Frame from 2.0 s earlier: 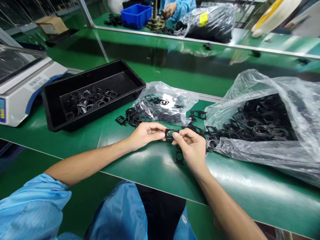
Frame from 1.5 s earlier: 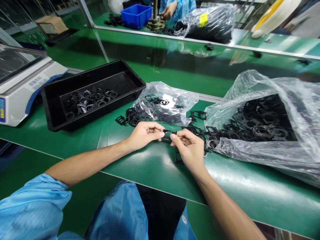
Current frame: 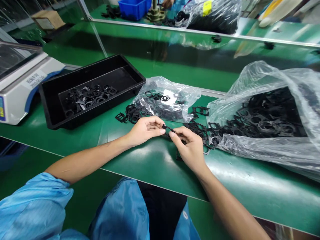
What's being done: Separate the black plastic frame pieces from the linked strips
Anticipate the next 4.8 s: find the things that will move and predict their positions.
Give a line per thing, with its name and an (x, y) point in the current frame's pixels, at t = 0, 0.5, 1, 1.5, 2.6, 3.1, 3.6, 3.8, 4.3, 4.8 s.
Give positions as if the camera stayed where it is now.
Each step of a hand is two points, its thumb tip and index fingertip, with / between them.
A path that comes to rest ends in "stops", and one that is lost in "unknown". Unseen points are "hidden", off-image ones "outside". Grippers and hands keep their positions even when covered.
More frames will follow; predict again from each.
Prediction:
left hand: (168, 132)/(163, 128) (168, 130)/(162, 127) (168, 132)/(164, 128) (168, 132)/(163, 129) (168, 130)/(164, 129) (168, 132)/(166, 131) (168, 133)/(165, 134) (168, 132)/(163, 135) stops

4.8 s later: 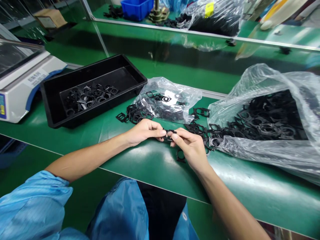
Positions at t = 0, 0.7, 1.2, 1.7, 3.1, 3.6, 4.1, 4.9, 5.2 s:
left hand: (170, 133)/(162, 137) (171, 133)/(163, 137) (171, 132)/(162, 136) (170, 131)/(160, 135) (168, 130)/(167, 130) (167, 133)/(170, 131) (168, 132)/(169, 131) (169, 130)/(165, 129) (169, 132)/(166, 130)
right hand: (170, 133)/(166, 137) (171, 132)/(167, 136) (170, 132)/(167, 135) (170, 132)/(167, 136) (170, 133)/(167, 133) (173, 132)/(170, 130) stops

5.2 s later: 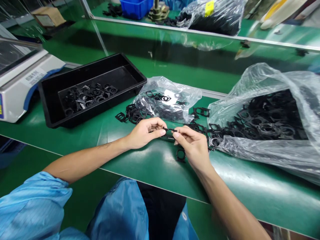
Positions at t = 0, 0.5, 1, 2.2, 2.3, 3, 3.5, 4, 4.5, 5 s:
right hand: (171, 131)/(171, 132) (171, 132)/(170, 130) (171, 132)/(172, 131) (172, 131)/(173, 131) (172, 130)/(172, 131) (171, 132)/(172, 132) (172, 131)/(173, 131) (171, 132)/(173, 133) (170, 134)/(172, 129) (169, 138)/(169, 132)

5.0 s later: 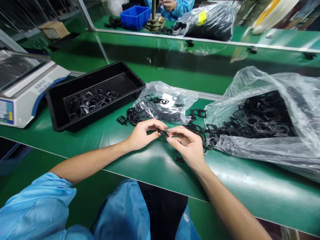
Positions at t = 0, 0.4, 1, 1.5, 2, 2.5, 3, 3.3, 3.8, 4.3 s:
black plastic frame piece: (163, 132) (113, 99) hidden hidden hidden hidden hidden hidden hidden hidden
black plastic frame piece: hidden hidden hidden (152, 128) (163, 131) (168, 126) (168, 134) (160, 127) (168, 138) (170, 133)
black plastic ring piece: (179, 157) (179, 157) (179, 157) (179, 157) (179, 157) (179, 157) (168, 150) (162, 146) (169, 139) hidden
left hand: (164, 131)/(163, 129) (115, 100)/(111, 99) (140, 126)/(145, 120) (142, 117)/(144, 117) (164, 130)/(170, 128) (161, 125)/(165, 124) (163, 132)/(161, 133) (160, 129)/(156, 131) (167, 140)/(169, 140) (167, 138)/(169, 137)
right hand: (167, 137)/(167, 133) (180, 126)/(180, 129) (176, 127)/(175, 132) (171, 133)/(170, 136) (184, 144)/(179, 143) (171, 131)/(166, 128) (175, 136)/(173, 137) (167, 144)/(167, 145) (167, 138)/(170, 137) (169, 134)/(173, 136)

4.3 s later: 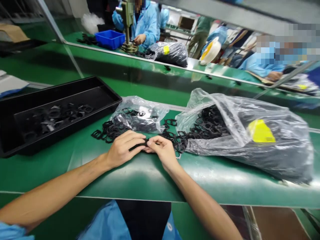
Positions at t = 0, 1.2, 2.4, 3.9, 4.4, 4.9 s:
left hand: (143, 146)/(144, 145) (143, 144)/(145, 139) (140, 142)/(139, 142) (137, 137)/(141, 137) (138, 139)/(139, 140) (140, 138)/(138, 140)
right hand: (144, 142)/(148, 144) (145, 140)/(147, 142) (145, 144)/(149, 146) (149, 136)/(148, 137) (147, 142)/(146, 143) (147, 142)/(145, 143)

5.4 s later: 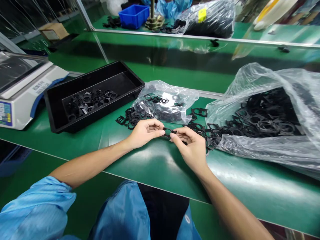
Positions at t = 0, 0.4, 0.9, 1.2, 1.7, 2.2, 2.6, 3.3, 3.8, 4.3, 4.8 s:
left hand: (167, 132)/(162, 130) (167, 133)/(165, 132) (166, 139)/(164, 136) (167, 134)/(164, 130) (167, 136)/(168, 128) (166, 130)/(161, 126) (166, 131)/(163, 128) (166, 133)/(162, 127) stops
right hand: (169, 132)/(172, 134) (170, 133)/(172, 135) (168, 134)/(174, 137) (168, 131)/(174, 134) (169, 133)/(167, 133) (164, 135)/(167, 129) (166, 132)/(170, 136) (166, 132)/(170, 136) (163, 134)/(167, 137) stops

